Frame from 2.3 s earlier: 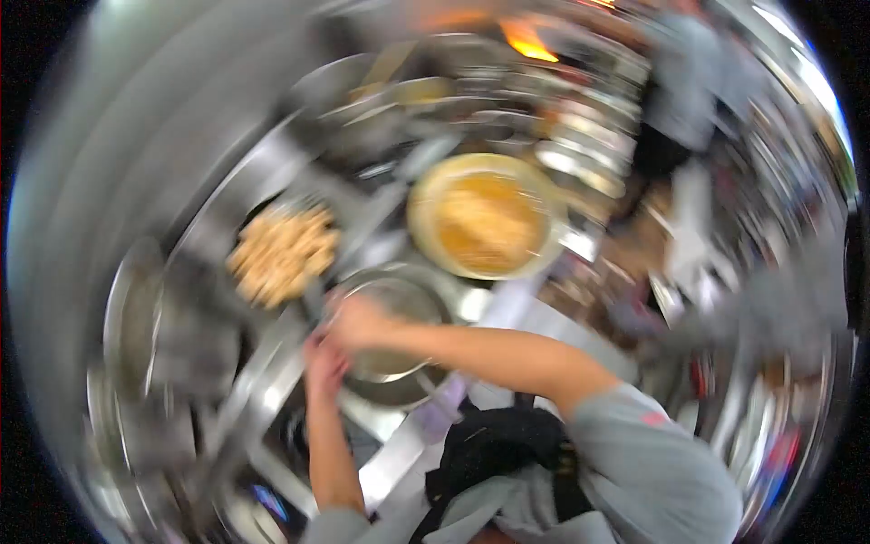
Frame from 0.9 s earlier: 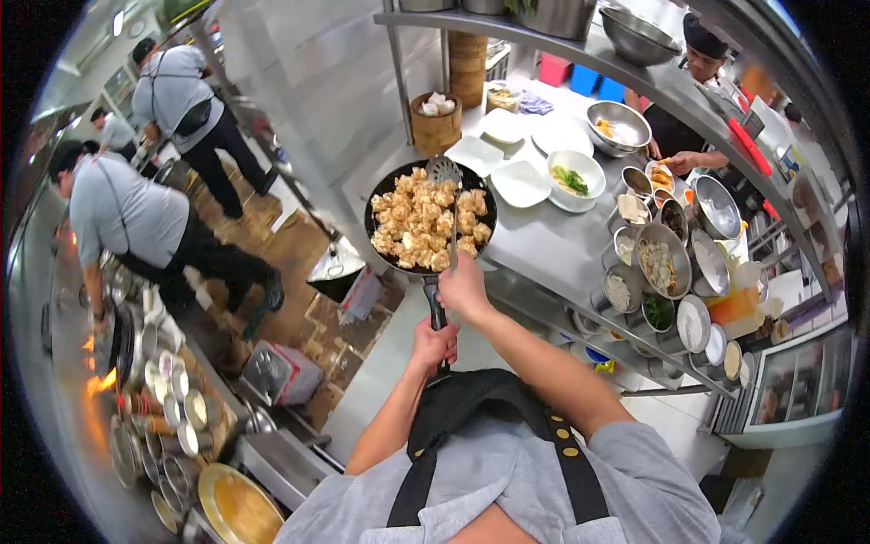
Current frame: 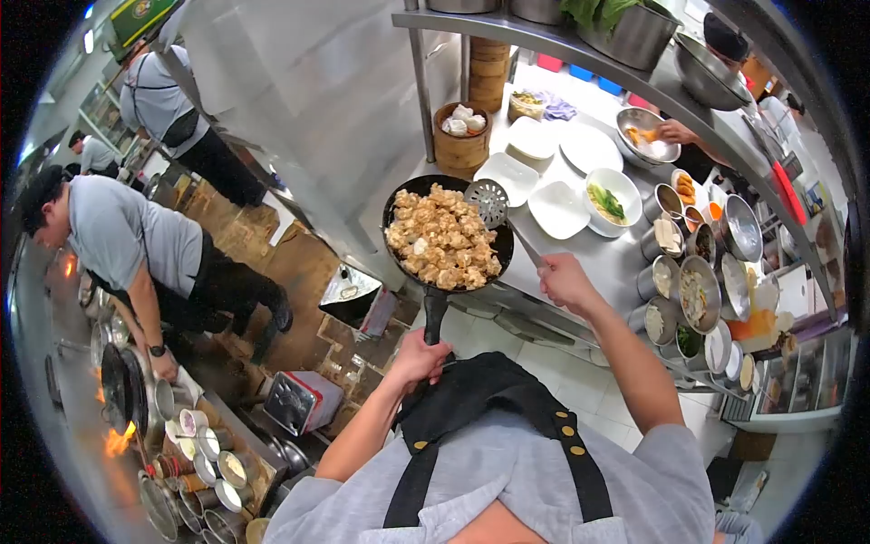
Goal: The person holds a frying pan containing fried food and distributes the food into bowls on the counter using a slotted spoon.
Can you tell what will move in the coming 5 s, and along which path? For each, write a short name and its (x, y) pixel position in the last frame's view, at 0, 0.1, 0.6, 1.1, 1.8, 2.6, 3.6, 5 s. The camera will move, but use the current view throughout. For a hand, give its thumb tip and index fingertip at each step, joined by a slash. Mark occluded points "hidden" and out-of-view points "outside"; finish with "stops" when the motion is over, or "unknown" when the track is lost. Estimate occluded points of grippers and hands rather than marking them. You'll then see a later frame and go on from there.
black frying pan with fried food: (447, 235) (446, 231) (436, 231) (426, 232) (426, 232) (433, 228) (432, 219) (445, 226)
metal slotted spoon: (508, 224) (501, 217) (434, 202) (383, 218) (438, 198) (448, 176) (447, 167) (497, 184)
left hand: (452, 342)/(441, 342) (449, 336)/(439, 337) (437, 328)/(426, 330) (435, 325)/(425, 328) (441, 326)/(433, 327) (430, 324)/(421, 325) (419, 317)/(406, 319) (469, 322)/(459, 323)
right hand: (542, 275)/(535, 272) (541, 269)/(532, 260) (533, 219)/(497, 201) (430, 188)/(433, 190) (524, 177)/(494, 178) (529, 191)/(498, 173) (531, 166)/(498, 154) (554, 259)/(538, 226)

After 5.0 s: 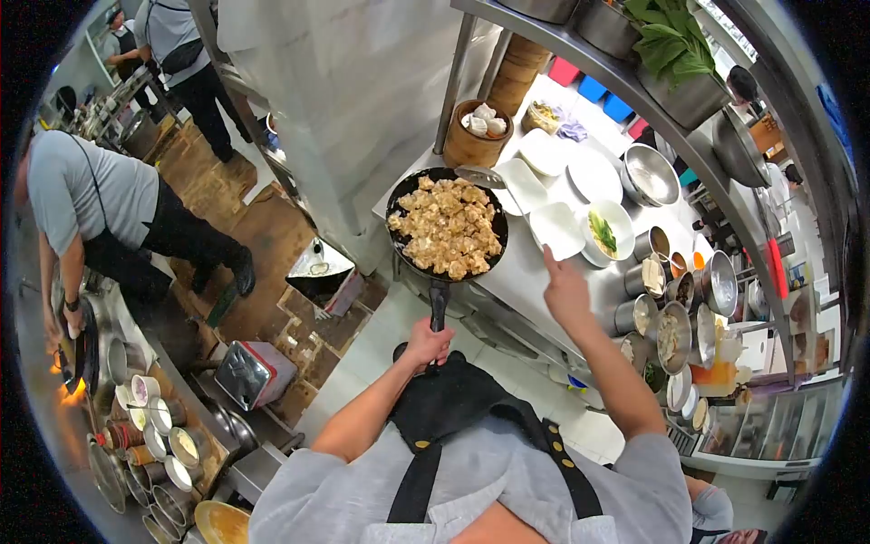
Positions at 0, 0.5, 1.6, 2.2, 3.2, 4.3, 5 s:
metal slotted spoon: (511, 196) (501, 196) (494, 220) (495, 205) (476, 245) (532, 213) (485, 251)
left hand: (455, 328)/(445, 327) (456, 323)/(448, 327) (469, 322)/(459, 329) (452, 327)/(442, 331) (450, 325)/(440, 326) (449, 330)/(439, 332) (436, 328)/(427, 327)
right hand: (552, 281)/(544, 247) (539, 272)/(535, 236) (525, 266)/(518, 250) (529, 261)/(522, 239) (538, 296)/(519, 269) (567, 266)/(564, 253) (546, 311)/(528, 280)

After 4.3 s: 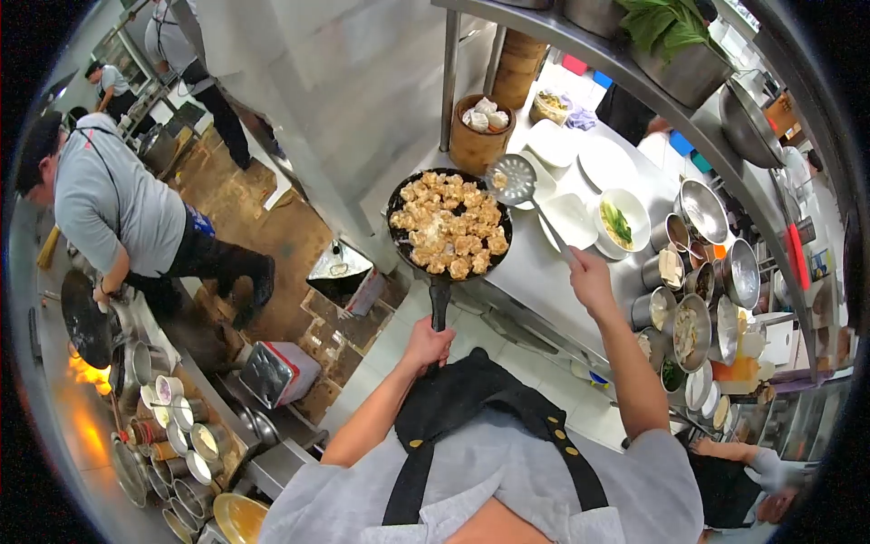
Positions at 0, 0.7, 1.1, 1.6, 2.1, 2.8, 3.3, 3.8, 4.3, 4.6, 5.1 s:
metal slotted spoon: (536, 207) (485, 248) (492, 182) (508, 197) (502, 216) (515, 224) (494, 250) (423, 213) (418, 230) (495, 198) (525, 247)
left hand: (455, 327)/(445, 330) (442, 326)/(433, 325) (437, 327)/(427, 327) (451, 317)/(441, 315) (447, 319)/(436, 318) (455, 326)/(447, 325) (448, 328)/(438, 327) (430, 322)/(422, 320) (431, 325)/(421, 322) (438, 327)/(430, 323) (464, 336)/(455, 336)
right hand: (575, 260)/(571, 246) (549, 307)/(530, 276) (549, 242)/(538, 208) (557, 230)/(549, 222) (548, 227)/(537, 222) (570, 305)/(560, 273) (554, 318)/(540, 284) (497, 214)/(466, 206) (473, 198)/(460, 204) (587, 188)/(543, 185) (596, 326)/(576, 288)

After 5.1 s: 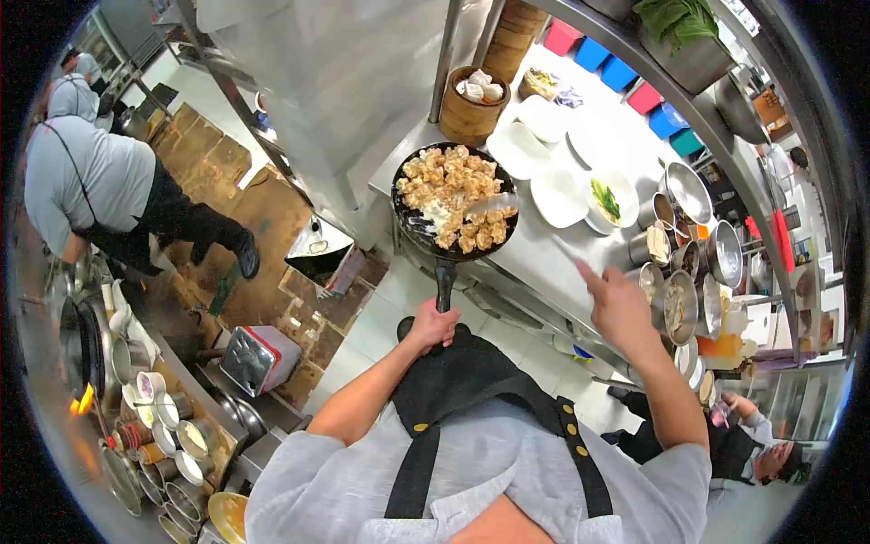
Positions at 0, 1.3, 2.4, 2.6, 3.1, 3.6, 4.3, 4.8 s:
black frying pan with fried food: (455, 201) (425, 186) (447, 200) (451, 200) stops
metal slotted spoon: (527, 218) (489, 215) (471, 203) (472, 201) (494, 207) (491, 196) (472, 176) (491, 160)
left hand: (460, 311)/(450, 311) (474, 286)/(466, 286) (460, 301)/(450, 305) stops
right hand: (599, 298)/(579, 260) (516, 264)/(513, 251) (504, 265)/(499, 230) (526, 281)/(514, 238) (573, 250)/(548, 224) (562, 264)/(536, 227) (535, 234)/(510, 202) (549, 220)/(528, 186)

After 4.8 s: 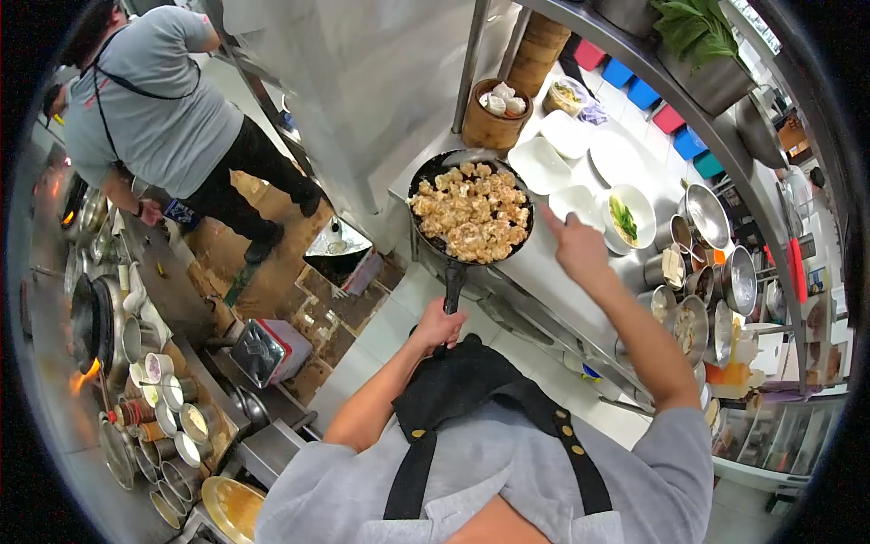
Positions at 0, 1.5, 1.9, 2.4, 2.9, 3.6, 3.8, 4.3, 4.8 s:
black frying pan with fried food: (470, 208) (468, 200) (470, 204) (466, 202) (464, 200) (457, 196) (451, 184) (447, 189) (449, 194)
metal slotted spoon: (508, 174) (512, 186) (513, 190) (513, 232) (517, 228) (530, 187) (530, 186) (511, 200) (516, 210)
left hand: (467, 311)/(458, 310) (471, 300)/(461, 300) (473, 306)/(465, 305) (477, 306)/(470, 306) (474, 302)/(467, 304) (474, 307)/(465, 309) (478, 292)/(468, 292) (485, 290)/(476, 292) (491, 289)/(490, 292)
right hand: (563, 237)/(543, 202) (577, 270)/(561, 229) (571, 269)/(558, 235) (566, 294)/(557, 271) (563, 286)/(556, 267) (568, 261)/(562, 230) (556, 260)/(558, 228) (527, 255)/(534, 229) (526, 272)/(533, 240)

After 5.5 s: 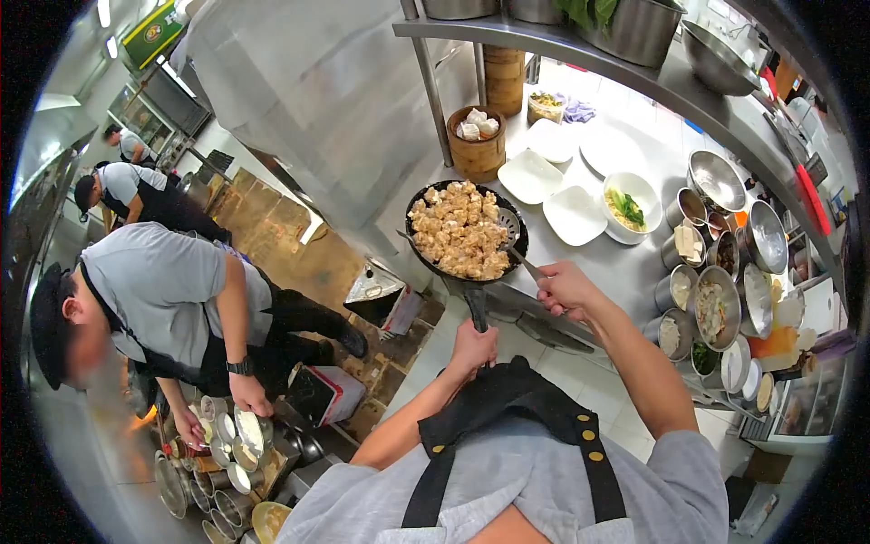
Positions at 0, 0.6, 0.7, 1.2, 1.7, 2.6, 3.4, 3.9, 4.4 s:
black frying pan with fried food: (466, 233) (468, 241) (468, 243) (462, 244) (456, 240) (429, 223) (455, 236) (458, 237) (460, 243)
metal slotted spoon: (515, 253) (512, 233) (503, 220) (506, 231) (503, 239) (464, 256) (475, 227) (496, 215) (511, 221)
left hand: (496, 325)/(490, 331) (486, 333)/(478, 339) (485, 336)/(476, 340) (474, 339)/(466, 340) (472, 339)/(464, 341) (498, 300)/(490, 303) (476, 332)/(468, 334) (469, 336)/(461, 337) (467, 341)/(460, 342)
right hand: (540, 281)/(534, 281) (547, 273)/(537, 259) (537, 271)/(526, 249) (550, 301)/(537, 272) (574, 299)/(550, 269) (481, 291)/(483, 285) (512, 257)/(498, 236) (539, 277)/(525, 246) (548, 279)/(536, 245)

